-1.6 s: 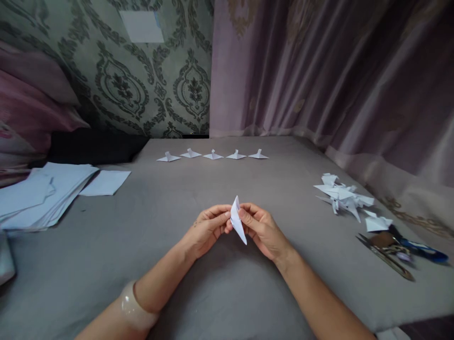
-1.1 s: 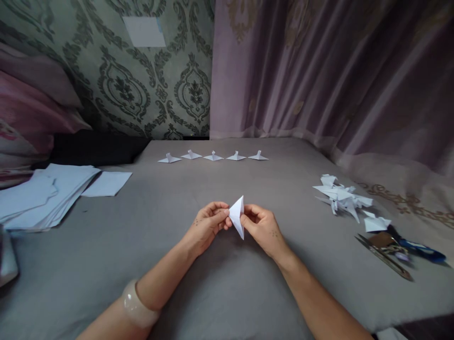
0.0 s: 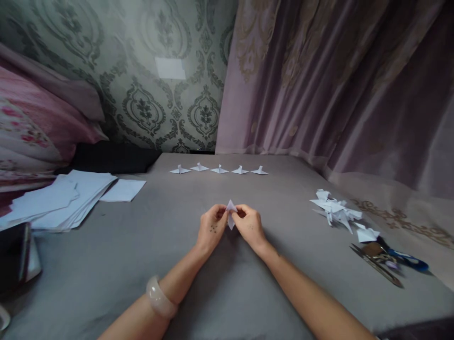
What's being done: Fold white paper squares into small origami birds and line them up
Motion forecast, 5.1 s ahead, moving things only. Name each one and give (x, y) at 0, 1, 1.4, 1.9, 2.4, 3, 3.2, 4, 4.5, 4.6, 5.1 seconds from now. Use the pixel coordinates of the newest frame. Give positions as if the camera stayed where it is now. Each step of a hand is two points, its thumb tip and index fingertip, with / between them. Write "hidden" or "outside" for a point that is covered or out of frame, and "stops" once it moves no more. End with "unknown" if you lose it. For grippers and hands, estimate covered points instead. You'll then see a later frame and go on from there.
left hand: (230, 211)/(231, 211) (222, 222)/(232, 220) (221, 223)/(229, 223) (225, 218)/(223, 223) (219, 229)/(228, 221) (227, 229)/(227, 220) (228, 227)/(228, 220) (229, 227)/(228, 221) (227, 224)/(226, 223) (225, 220)/(226, 222) (224, 219)/(225, 222)
right hand: (232, 210)/(229, 211) (240, 222)/(229, 217) (244, 225)/(233, 223) (236, 220)/(234, 221) (240, 222)/(231, 219) (242, 226)/(236, 223) (241, 227)/(236, 222) (239, 224)/(233, 220) (238, 220)/(235, 222) stops

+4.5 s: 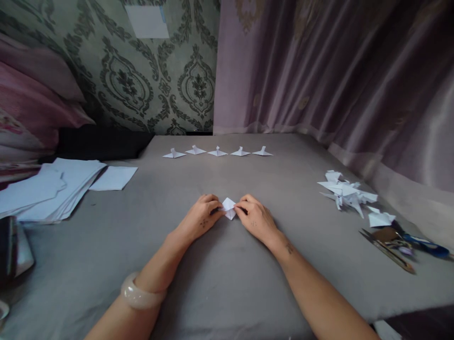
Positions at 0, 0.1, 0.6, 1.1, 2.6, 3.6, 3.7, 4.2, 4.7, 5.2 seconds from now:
left hand: (225, 212)/(225, 210) (223, 208)/(224, 209) (222, 207)/(224, 208) (220, 206)/(219, 209) (219, 206)/(219, 210) (218, 218)/(226, 215) (220, 218)/(225, 218) (238, 217)/(231, 209) (220, 195)/(224, 199) (228, 205)/(227, 206)
right hand: (237, 208)/(234, 209) (238, 209)/(233, 206) (237, 207)/(233, 208) (237, 203)/(237, 208) (238, 204)/(238, 207) (241, 210)/(230, 209) (246, 210)/(234, 209) (248, 207)/(237, 205) (237, 202)/(237, 192) (237, 206)/(236, 199)

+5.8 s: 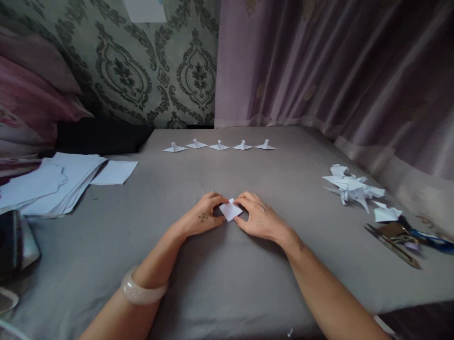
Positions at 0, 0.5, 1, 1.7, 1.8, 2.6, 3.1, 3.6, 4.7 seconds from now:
left hand: (223, 217)/(231, 206) (229, 218)/(229, 209) (222, 205)/(223, 209) (222, 206)/(222, 209) (221, 206)/(222, 209) (222, 203)/(220, 209) (220, 205)/(221, 205) (228, 218)/(231, 218) (225, 204)/(222, 205)
right hand: (238, 217)/(233, 207) (239, 211)/(236, 212) (239, 207)/(237, 211) (240, 211)/(240, 213) (240, 210)/(240, 213) (241, 206)/(241, 210) (241, 206)/(242, 211) (240, 211)/(229, 208) (256, 219)/(241, 215)

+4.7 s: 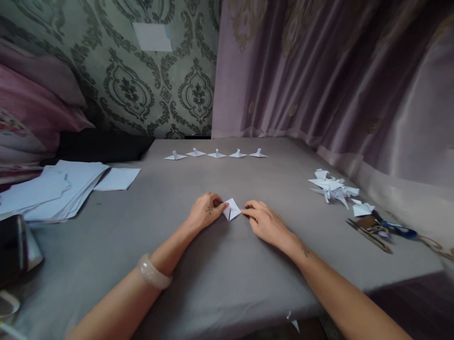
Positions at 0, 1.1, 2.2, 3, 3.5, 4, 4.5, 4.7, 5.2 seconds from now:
folded white origami paper: (231, 210) (224, 190) (230, 194) (229, 197) (226, 200) (224, 203) (223, 203) (225, 204) (221, 204)
left hand: (225, 204)/(222, 206) (218, 188)/(215, 191) (222, 191)/(221, 189) (224, 190)/(227, 194) (226, 195)/(228, 197) (224, 194)/(227, 198) (223, 193)/(226, 200) (225, 194)/(228, 201) (223, 194)/(224, 200)
right hand: (253, 216)/(240, 214) (238, 189)/(237, 188) (240, 187)/(237, 189) (233, 194)/(233, 192) (231, 199)/(230, 195) (232, 200)/(223, 194) (230, 201)/(222, 195) (231, 199)/(224, 194) (228, 202)/(221, 196)

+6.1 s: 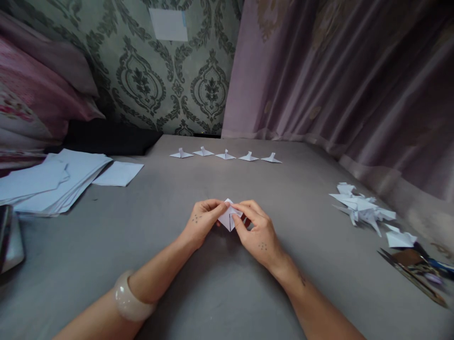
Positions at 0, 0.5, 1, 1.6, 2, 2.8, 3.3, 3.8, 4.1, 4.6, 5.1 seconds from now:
folded white origami paper: (229, 215) (231, 213) (229, 214) (230, 216) (232, 213) (236, 211) (239, 211) (239, 217) (238, 212) (233, 208) (238, 205)
left hand: (232, 202)/(232, 211) (233, 203)/(232, 205) (231, 202)/(230, 206) (232, 203)/(230, 209) (233, 204)/(229, 207) (235, 209)/(232, 196) (237, 209)/(234, 198) (237, 211)/(233, 201) (234, 210)/(234, 200) (232, 210)/(232, 200) (232, 205)/(222, 207)
right hand: (237, 216)/(229, 206) (240, 213)/(238, 201) (241, 214)/(231, 208) (239, 215)/(233, 206) (239, 214)/(238, 209) (243, 209)/(243, 208) (240, 209)/(237, 208) (241, 213)/(240, 209) (244, 210)/(245, 206) (242, 208)/(242, 206) (253, 202)/(255, 206)

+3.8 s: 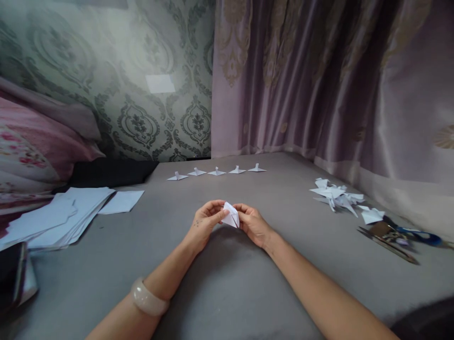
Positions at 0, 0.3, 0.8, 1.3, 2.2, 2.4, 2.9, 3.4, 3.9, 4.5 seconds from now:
left hand: (228, 210)/(225, 204) (226, 209)/(226, 203) (225, 209)/(224, 202) (224, 206)/(217, 211) (235, 228)/(235, 220) (239, 231)/(237, 221) (237, 228)/(233, 231) (238, 223)/(234, 229) (239, 223)/(236, 227) (234, 217)/(232, 221)
right hand: (232, 211)/(232, 210) (235, 208)/(236, 207) (232, 206)/(233, 207) (241, 201)/(245, 206) (252, 210)/(244, 207) (255, 222)/(241, 209) (256, 223)/(247, 225) (253, 226)/(251, 230) (252, 226)/(251, 232) (250, 220)/(249, 224)

